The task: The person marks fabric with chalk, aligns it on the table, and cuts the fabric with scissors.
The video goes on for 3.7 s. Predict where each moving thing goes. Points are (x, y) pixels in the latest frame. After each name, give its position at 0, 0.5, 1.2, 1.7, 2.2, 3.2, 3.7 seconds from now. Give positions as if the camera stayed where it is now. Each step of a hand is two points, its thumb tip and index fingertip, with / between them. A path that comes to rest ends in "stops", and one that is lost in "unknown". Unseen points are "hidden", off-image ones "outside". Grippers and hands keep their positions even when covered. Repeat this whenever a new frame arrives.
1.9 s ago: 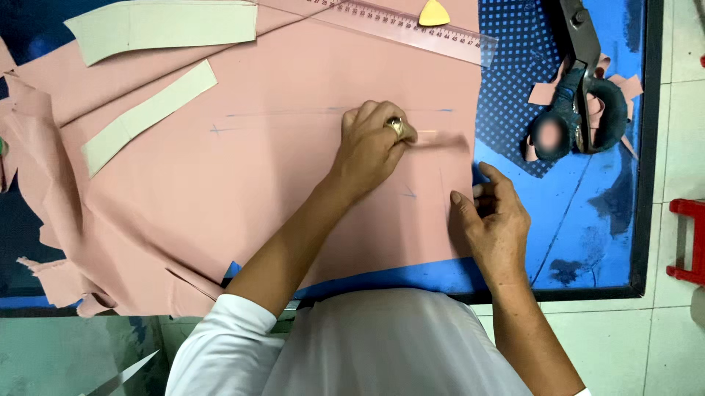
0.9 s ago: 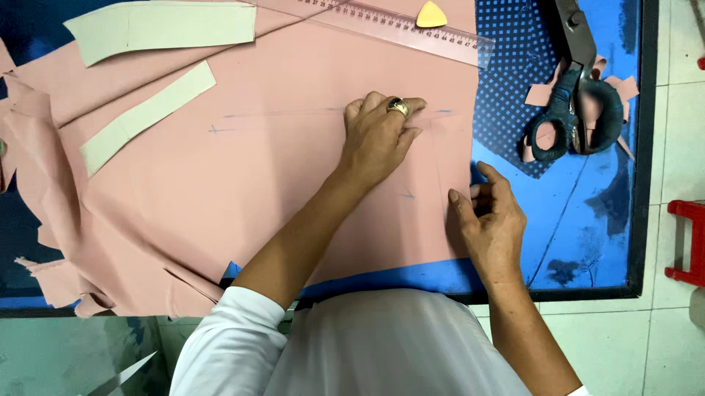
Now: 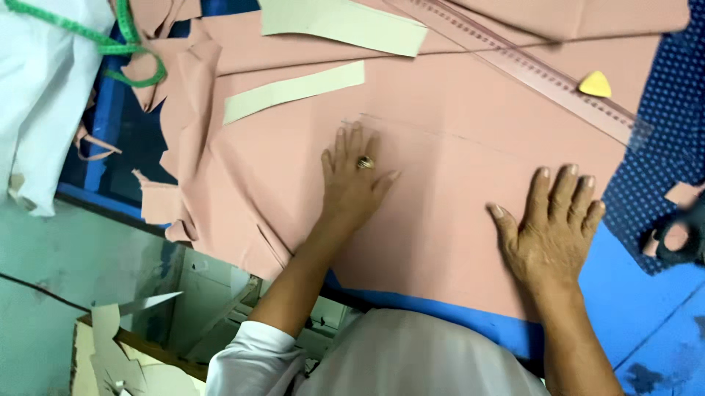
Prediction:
left hand: (395, 173)/(377, 132) (336, 129)/(329, 120) (332, 143)/(337, 137) (328, 141)/(340, 132) (379, 159)/(376, 131) (455, 167)/(456, 165) (463, 173)/(463, 129)
right hand: (489, 211)/(544, 171) (484, 211)/(538, 169) (484, 213)/(538, 170) (486, 211)/(540, 170) (491, 210)/(548, 173) (480, 229)/(531, 192) (484, 225)/(540, 189)

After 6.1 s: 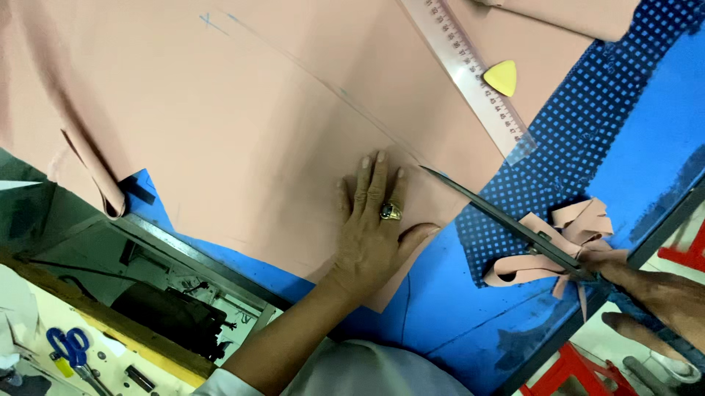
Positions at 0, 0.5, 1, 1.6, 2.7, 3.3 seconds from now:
large dark tailor's scissors: hidden hidden hidden (524, 238) (494, 184) (447, 149)
left hand: (439, 225)/(405, 171) (439, 225)/(403, 168) (434, 228)/(394, 168) (319, 131)/(274, 76) (320, 134)/(262, 61) (313, 138)/(252, 61)

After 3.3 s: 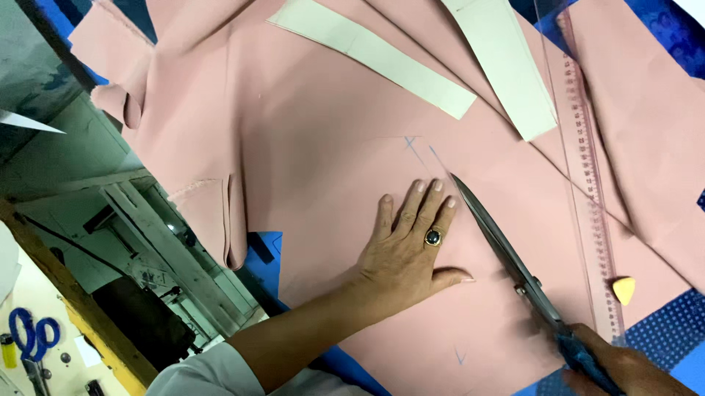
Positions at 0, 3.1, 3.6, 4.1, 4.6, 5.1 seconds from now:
large dark tailor's scissors: (540, 303) hidden hidden hidden outside outside
left hand: (472, 279)/(451, 199) (450, 223)/(425, 154) (457, 220)/(431, 152) (457, 226)/(437, 160) (463, 233)/(453, 173) (440, 359)/(472, 318)

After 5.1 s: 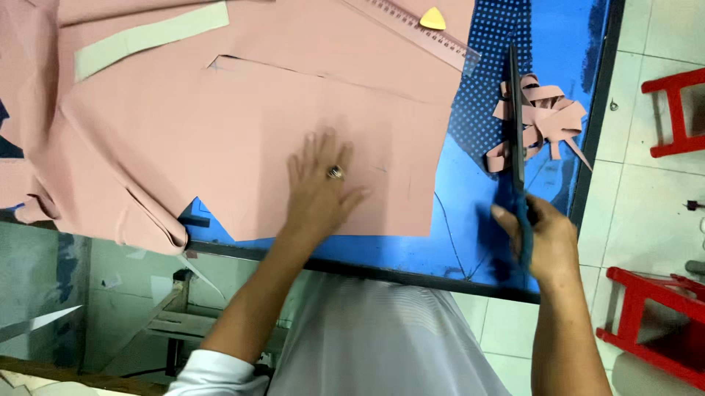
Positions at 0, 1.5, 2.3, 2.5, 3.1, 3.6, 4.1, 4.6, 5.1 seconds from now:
large dark tailor's scissors: (518, 176) (503, 109) stops
yellow triangular tailor's chalk: (433, 20) (437, 21) (449, 113) (449, 106) (469, 101) (446, 45) stops
chalk-marked pink fabric panel: (314, 154) (314, 154) (314, 154) (314, 154) (314, 154) (314, 154) (314, 161) (305, 151) (376, 86)
left hand: (360, 186)/(343, 137) (420, 129)/(434, 121) (426, 135)/(439, 126) (427, 136)/(436, 130) (406, 163)/(418, 151) (232, 207)/(233, 195) (187, 156)/(166, 152) (199, 149)/(171, 161) unknown
right hand: (494, 211)/(504, 211) (419, 41)/(445, 24) (452, 117)/(458, 108) (450, 111)/(454, 102) (467, 105)/(473, 95) (448, 41)/(454, 37) (425, 214)/(436, 217) (410, 204)/(427, 191) (509, 134)/(501, 148)

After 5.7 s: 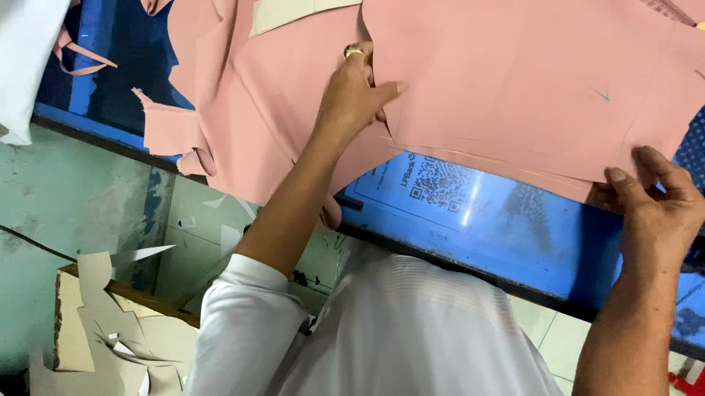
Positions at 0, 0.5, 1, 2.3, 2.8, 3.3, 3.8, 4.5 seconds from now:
chalk-marked pink fabric panel: (518, 72) (523, 80) (521, 85) (532, 76) (550, 77) (542, 76) (531, 79) (523, 80)
left hand: (401, 79)/(374, 59) (398, 70)/(381, 46) (395, 98)/(400, 77) (529, 132)/(518, 118) (598, 176)/(604, 167) (430, 98)/(418, 88) (394, 89)/(368, 95) (389, 87)/(366, 93)
right hand: (612, 170)/(633, 153) (640, 185)/(668, 160) (622, 186)/(644, 166) (644, 169)/(664, 149) (652, 164)/(660, 153) (629, 182)/(649, 159) (628, 186)/(645, 160) (616, 186)/(641, 165)

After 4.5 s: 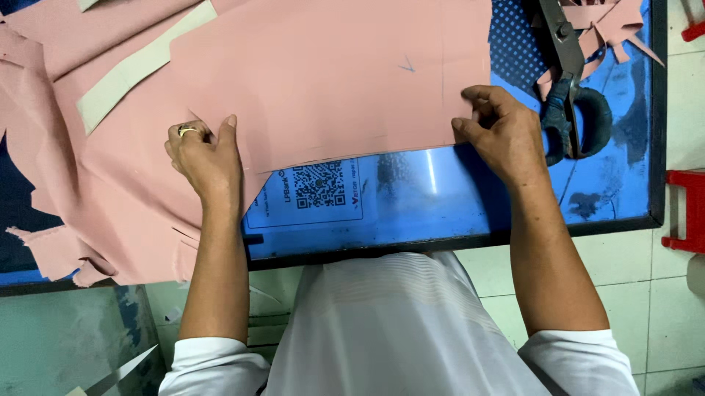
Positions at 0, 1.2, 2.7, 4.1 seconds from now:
left hand: (236, 124)/(216, 140) (428, 138)/(434, 119) (412, 105)/(421, 93) (316, 138)/(323, 131)
right hand: (460, 123)/(468, 96) (455, 111)/(459, 116) (481, 94)/(472, 90) (468, 103)/(476, 102)

